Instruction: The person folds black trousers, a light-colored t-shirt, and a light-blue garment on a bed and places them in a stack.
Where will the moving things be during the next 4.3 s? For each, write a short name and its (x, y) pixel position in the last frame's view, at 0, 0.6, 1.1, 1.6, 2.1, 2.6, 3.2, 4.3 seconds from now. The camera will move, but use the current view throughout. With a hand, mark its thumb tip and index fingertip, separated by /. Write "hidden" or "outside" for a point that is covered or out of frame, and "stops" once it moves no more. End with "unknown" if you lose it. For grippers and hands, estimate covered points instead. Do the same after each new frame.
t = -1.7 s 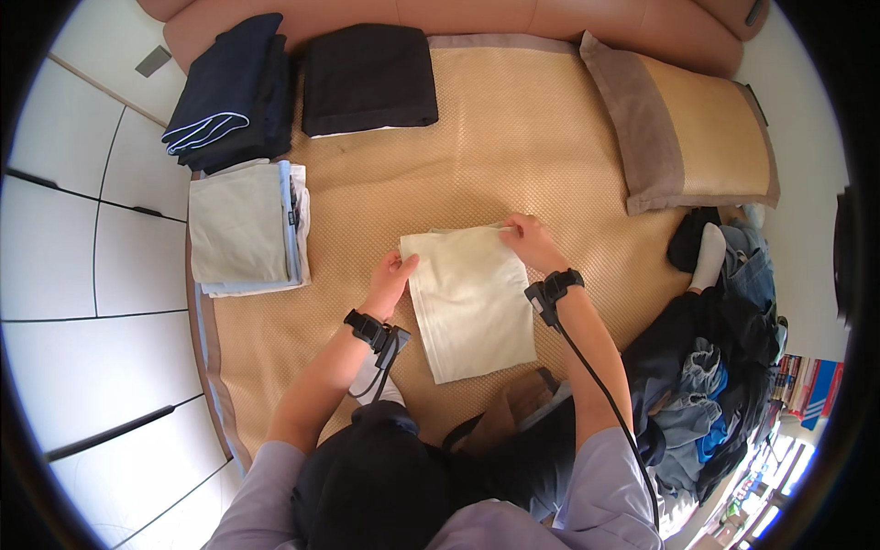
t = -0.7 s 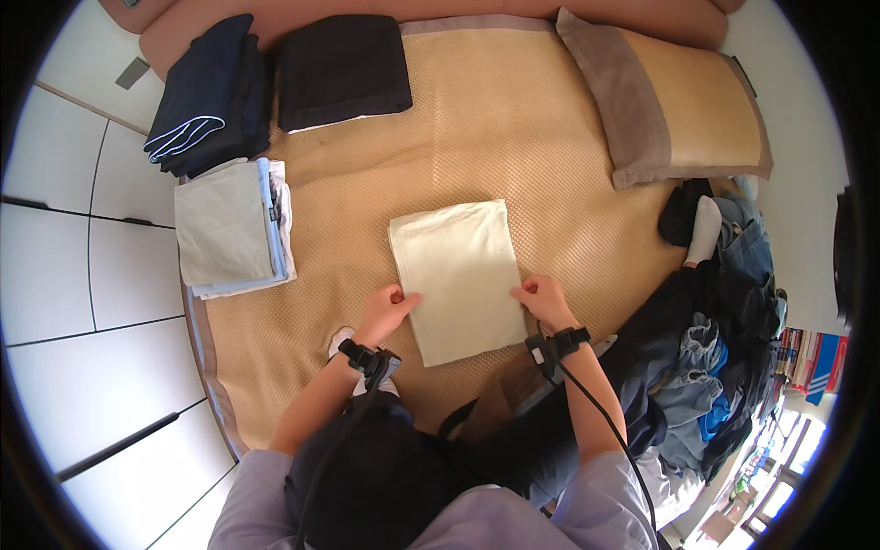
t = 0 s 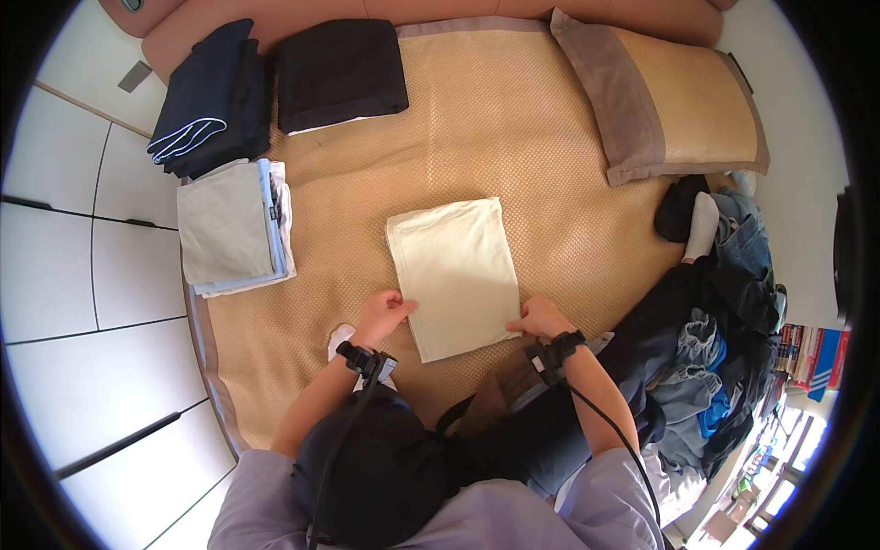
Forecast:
cream folded t-shirt: (455, 278) (454, 278) (456, 277) (439, 268) (414, 272) (429, 269) stops
left hand: (414, 304)/(406, 311) (412, 291)/(405, 297) (410, 256)/(406, 261) (400, 232)/(392, 241) (368, 270)/(370, 266) (382, 294)/(377, 290) (432, 259)/(436, 220) unknown
right hand: (509, 329)/(525, 328) (510, 336)/(524, 337) (510, 331)/(521, 338) (470, 343)/(482, 350) (496, 303)/(505, 309) (512, 260)/(517, 270) (456, 279)/(471, 246) (457, 270)/(485, 238)

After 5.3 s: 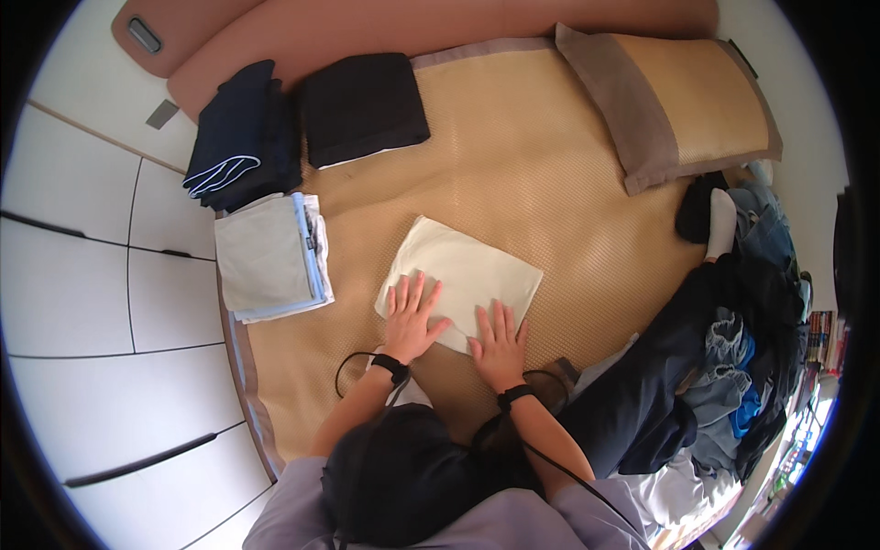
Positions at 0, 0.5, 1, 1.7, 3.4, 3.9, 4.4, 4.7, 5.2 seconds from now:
cream folded t-shirt: (461, 282) (463, 287) (461, 287) (228, 251) (266, 264) stops
light-blue and navy jacket: hidden hidden hidden hidden (811, 312) (811, 312) (811, 312) (801, 294) (833, 274)
left hand: (444, 319)/(435, 284) (413, 293)/(385, 268) (411, 295)/(399, 297) (179, 272)/(186, 260) (590, 316)/(621, 286) unknown
right hand: (474, 341)/(483, 310) (507, 325)/(524, 309) (498, 339)/(497, 336) (289, 250)/(292, 246) (742, 395)/(741, 390) (725, 394)/(735, 407) (789, 327)/(799, 328) (796, 293)/(805, 293) (836, 272)/(830, 274)

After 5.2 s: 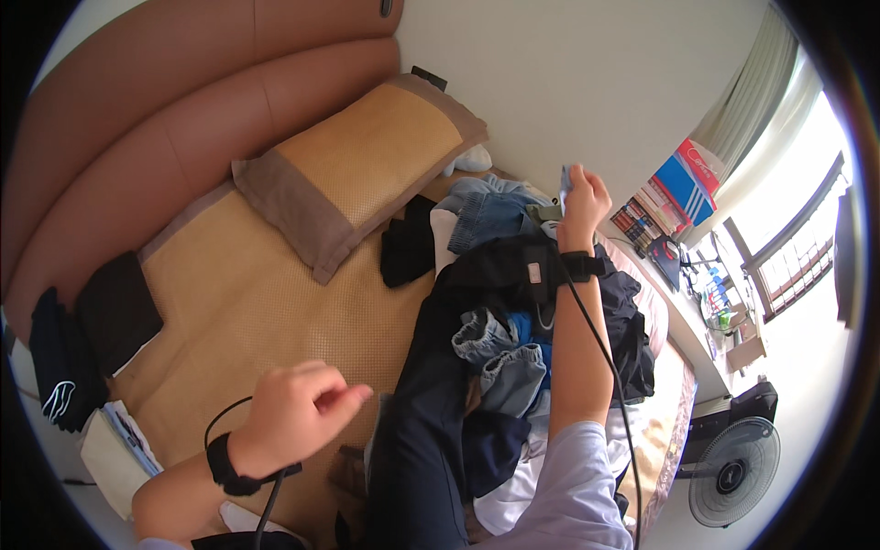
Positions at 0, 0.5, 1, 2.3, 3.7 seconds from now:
light-blue and navy jacket: (565, 188) (372, 318) (265, 372) (235, 408) (244, 451)
left hand: (371, 413)/(336, 417) (330, 422)/(330, 370) (253, 466)/(255, 446) (243, 440)/(229, 428) (112, 493)/(107, 486)
right hand: (577, 180)/(573, 187) (163, 478)/(166, 475) (239, 469)/(235, 461) (288, 443)/(292, 434) (319, 410)/(326, 401)

